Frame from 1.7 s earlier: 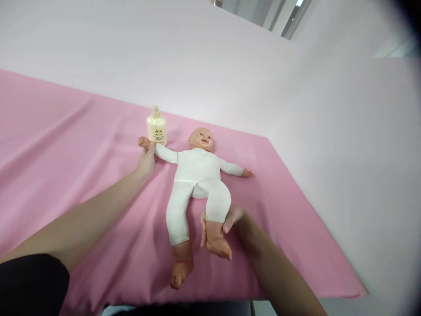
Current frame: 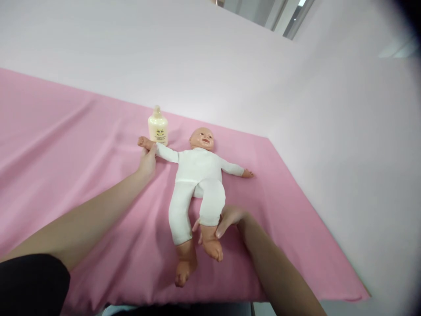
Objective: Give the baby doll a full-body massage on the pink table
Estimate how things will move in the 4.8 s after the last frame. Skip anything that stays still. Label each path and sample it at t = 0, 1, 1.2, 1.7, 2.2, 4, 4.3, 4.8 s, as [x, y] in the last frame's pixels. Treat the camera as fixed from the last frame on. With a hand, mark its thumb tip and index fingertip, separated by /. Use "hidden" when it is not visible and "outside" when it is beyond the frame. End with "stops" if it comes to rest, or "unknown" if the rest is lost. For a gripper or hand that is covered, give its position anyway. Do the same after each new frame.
left hand: [157, 143]/[156, 140] [186, 169]/[193, 165] [185, 169]/[192, 162] [159, 143]/[157, 138] [171, 150]/[167, 141] unknown
right hand: [220, 239]/[196, 232] [218, 182]/[213, 188] [219, 183]/[213, 189] [219, 241]/[198, 233] [237, 234]/[210, 228] [234, 219]/[211, 219] [227, 182]/[214, 184] [230, 196]/[211, 201]

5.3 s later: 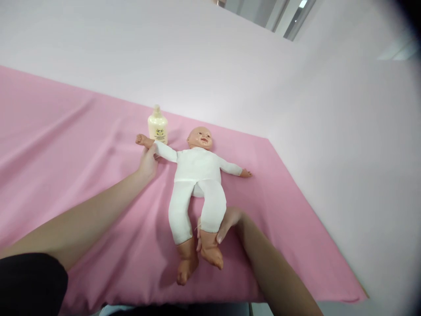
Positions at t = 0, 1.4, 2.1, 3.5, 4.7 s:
right hand: [222, 244]/[201, 242] [217, 239]/[198, 239] [221, 190]/[208, 193] [230, 228]/[202, 226] [220, 243]/[211, 242]

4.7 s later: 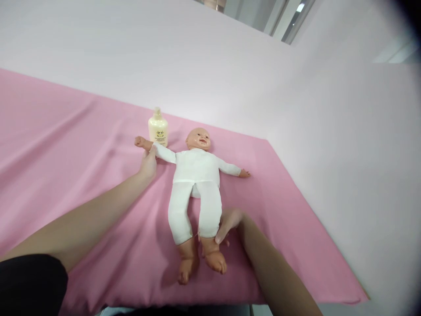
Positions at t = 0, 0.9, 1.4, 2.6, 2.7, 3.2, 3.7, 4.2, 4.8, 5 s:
left hand: [156, 144]/[158, 140] [185, 169]/[190, 160] [186, 169]/[193, 162] [185, 169]/[190, 160] [184, 167]/[188, 157] [164, 147]/[164, 142] [158, 146]/[159, 141] [173, 154]/[171, 146] [184, 169]/[192, 162] [184, 169]/[192, 162]
right hand: [220, 244]/[212, 243] [222, 185]/[209, 193] [218, 181]/[207, 189] [218, 183]/[207, 191] [220, 185]/[208, 193] [221, 218]/[206, 220] [213, 238]/[206, 237] [229, 227]/[206, 226] [221, 182]/[211, 188] [219, 182]/[213, 188]

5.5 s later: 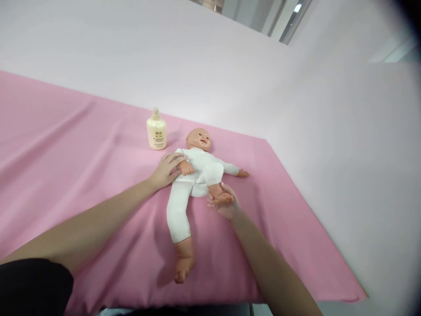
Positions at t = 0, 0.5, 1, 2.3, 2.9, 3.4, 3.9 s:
left hand: [183, 169]/[188, 159] [176, 158]/[175, 151] [157, 146]/[158, 142] [182, 168]/[185, 157] [184, 170]/[188, 160] [184, 170]/[188, 159] [183, 167]/[184, 156]
right hand: [219, 183]/[213, 188] [222, 206]/[205, 207] [216, 232]/[200, 229] [223, 186]/[210, 192] [219, 182]/[214, 189] [219, 182]/[214, 189] [217, 192]/[208, 199]

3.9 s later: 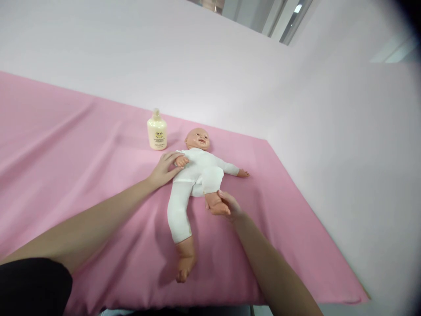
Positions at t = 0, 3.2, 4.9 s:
left hand: [183, 167]/[184, 156] [177, 169]/[181, 168] [177, 248]/[196, 248]
right hand: [217, 192]/[208, 199] [237, 176]/[227, 172] [241, 164]/[240, 158]

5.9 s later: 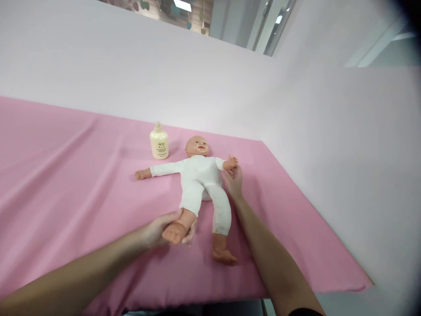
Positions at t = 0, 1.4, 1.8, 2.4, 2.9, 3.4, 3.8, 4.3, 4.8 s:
left hand: [182, 203]/[189, 222] [176, 255]/[189, 254] [170, 190]/[179, 208] [183, 196]/[192, 211] [183, 239]/[196, 241] [176, 242]/[192, 248] [180, 197]/[188, 216] [182, 193]/[188, 210] [184, 243]/[193, 242]
right hand: [224, 171]/[230, 160] [242, 168]/[244, 163] [225, 170]/[230, 162] [213, 178]/[213, 170] [240, 168]/[241, 164] [235, 167]/[238, 164] [219, 175]/[222, 166] [213, 179]/[212, 171] [237, 168]/[238, 164]

